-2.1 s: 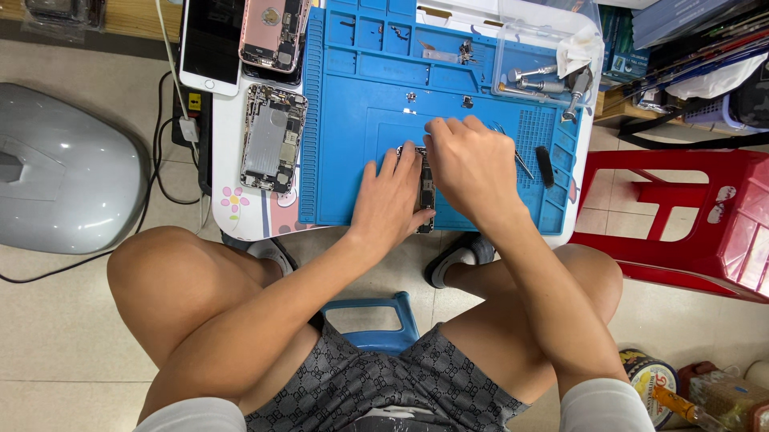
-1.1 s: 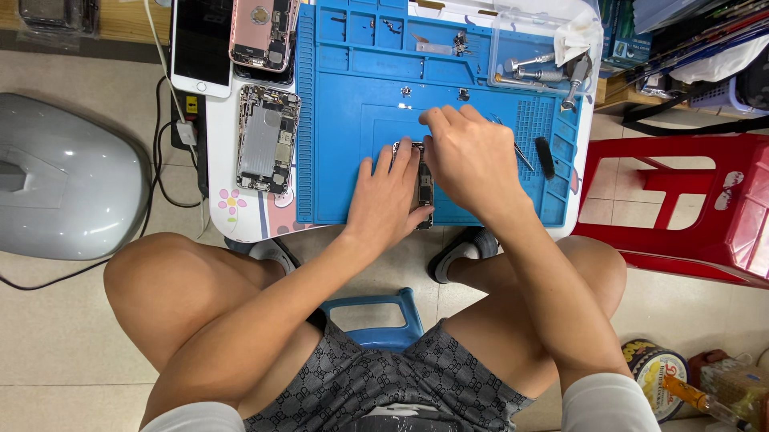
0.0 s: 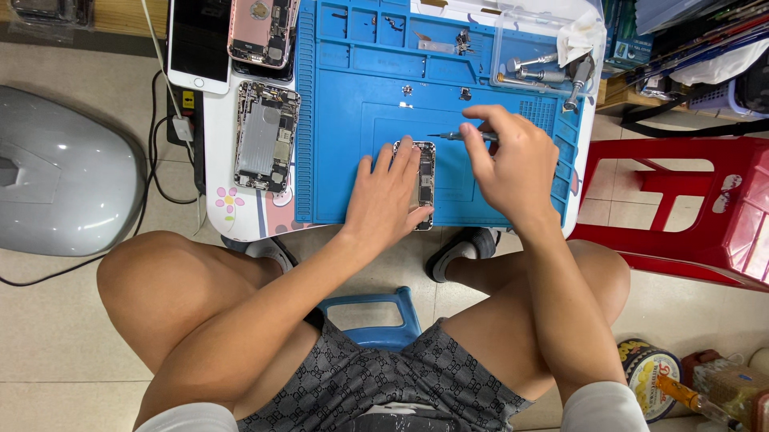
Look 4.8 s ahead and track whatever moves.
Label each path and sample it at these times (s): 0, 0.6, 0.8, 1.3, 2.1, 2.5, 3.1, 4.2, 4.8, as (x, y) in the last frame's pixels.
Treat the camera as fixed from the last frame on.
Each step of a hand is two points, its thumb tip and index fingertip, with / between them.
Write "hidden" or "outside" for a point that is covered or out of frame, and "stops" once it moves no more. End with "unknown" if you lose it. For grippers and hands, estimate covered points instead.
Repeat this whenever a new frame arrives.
opened white-edged phone chassis: (413, 186) (415, 186) (415, 186) (420, 179) (392, 160) (392, 160) (392, 160) (387, 160) (383, 158)
blue precision screwdriver: (471, 137) (502, 130) (505, 122) (515, 129) (506, 153) (495, 158) (497, 159) (472, 143) (460, 142)
left hand: (431, 211)/(415, 153) (437, 206)/(416, 154) (435, 204)/(416, 153) (429, 206)/(443, 149) (446, 166)/(445, 140) (451, 166)/(453, 157) (450, 163)/(455, 161) (414, 187)/(417, 151) (416, 178)/(418, 152)
right hand: (468, 124)/(465, 117) (513, 115)/(497, 126) (523, 114)/(497, 113) (504, 121)/(503, 120) (486, 150)/(484, 146) (474, 158)/(473, 154) (475, 159)/(474, 156) (447, 135)/(447, 145) (438, 136)/(450, 144)

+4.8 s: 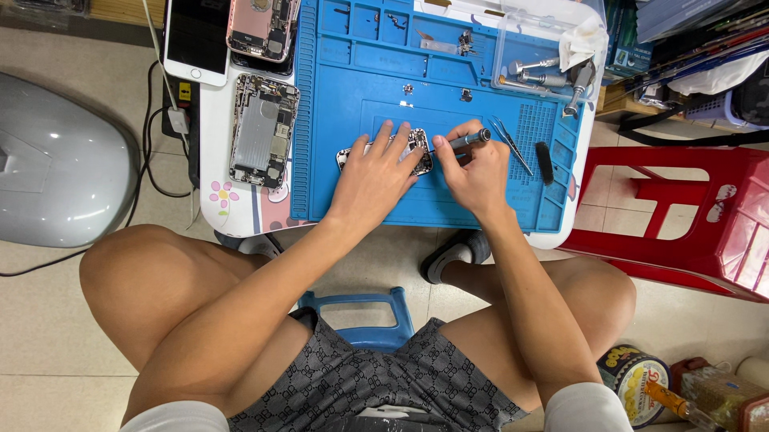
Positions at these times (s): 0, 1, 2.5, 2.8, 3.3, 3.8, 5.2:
right hand: (439, 136)/(451, 145) (433, 142)/(446, 147) (430, 145)/(443, 149) (428, 138)/(443, 145) (435, 138)/(449, 129) (437, 134)/(434, 130) (443, 136)/(440, 130)

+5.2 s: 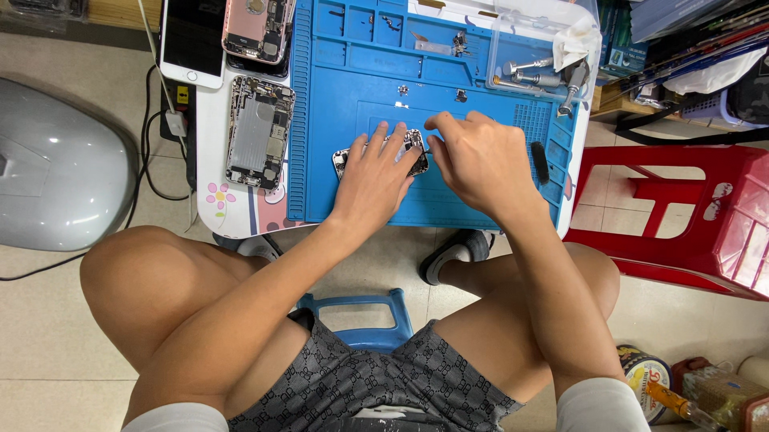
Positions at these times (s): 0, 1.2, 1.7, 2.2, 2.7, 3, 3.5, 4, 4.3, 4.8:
right hand: (437, 136)/(434, 130) (437, 140)/(438, 135) (444, 138)/(444, 134) (434, 145)/(434, 132) (444, 139)/(442, 134) (440, 141)/(436, 131) (444, 139)/(443, 136) (442, 137)/(441, 132) (444, 143)/(444, 142) (441, 137)/(443, 140)

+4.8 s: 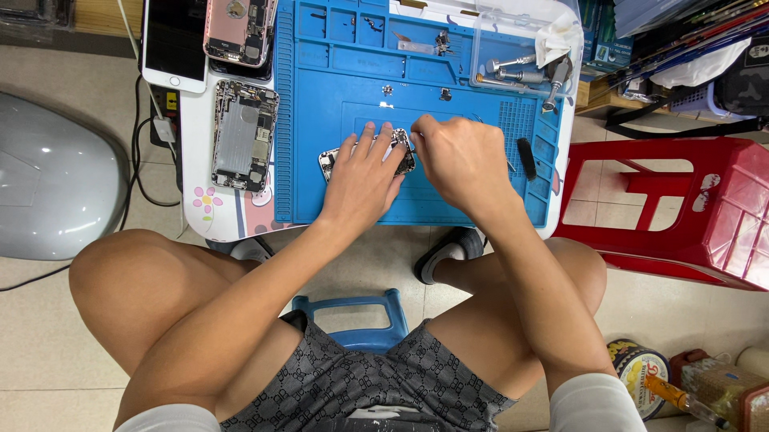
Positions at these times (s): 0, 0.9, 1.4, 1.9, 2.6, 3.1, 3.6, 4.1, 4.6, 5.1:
blue precision screwdriver: hidden hidden hidden (441, 143) (475, 135) (473, 139) (448, 141) (438, 141) (445, 138) (447, 137)
left hand: (402, 176)/(400, 149) (401, 176)/(400, 149) (402, 176)/(403, 152) (401, 177)/(401, 149) (397, 177)/(402, 153) (396, 178)/(404, 157) (397, 177)/(403, 156) (395, 176)/(402, 155) (391, 178)/(401, 156) (386, 181)/(403, 154)
right hand: (425, 135)/(427, 139) (428, 132)/(432, 139) (426, 137)/(427, 134) (436, 136)/(434, 126) (467, 129)/(469, 127) (460, 138)/(464, 136) (433, 140)/(435, 141) (423, 142)/(425, 142) (430, 138)/(432, 139) (430, 137)/(433, 137)

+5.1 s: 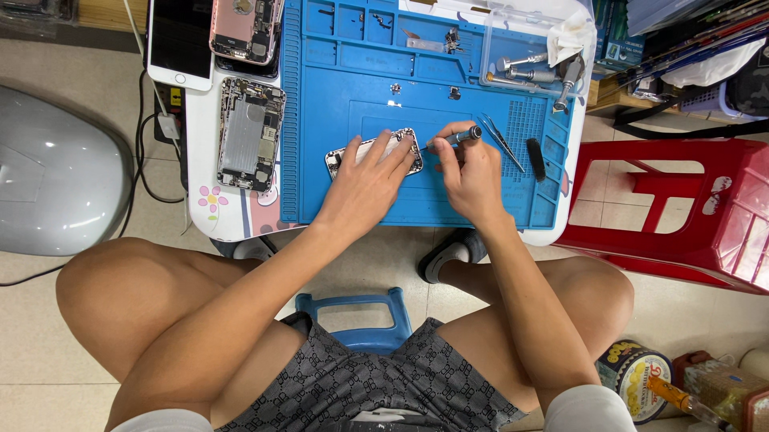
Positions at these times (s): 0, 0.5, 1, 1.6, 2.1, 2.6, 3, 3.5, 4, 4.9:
blue precision screwdriver: (455, 138) (457, 137) (458, 137) (459, 134) (461, 135) (493, 129) (499, 129) (468, 139) (451, 141) (441, 146)
left hand: (392, 181)/(410, 154) (395, 179)/(409, 156) (395, 179)/(407, 157) (404, 155)/(406, 148) (398, 152)/(403, 143) (359, 75)/(363, 57) (354, 62)/(358, 46) (401, 196)/(410, 167) (402, 198)/(413, 160) (406, 196)/(413, 159)
right hand: (438, 138)/(441, 138) (440, 137)/(442, 138) (441, 137)/(443, 137) (443, 134)/(444, 135) (445, 136)/(447, 136) (477, 127)/(475, 128) (484, 127)/(482, 128) (452, 137)/(455, 140) (438, 141)/(439, 142) (429, 146)/(431, 145)

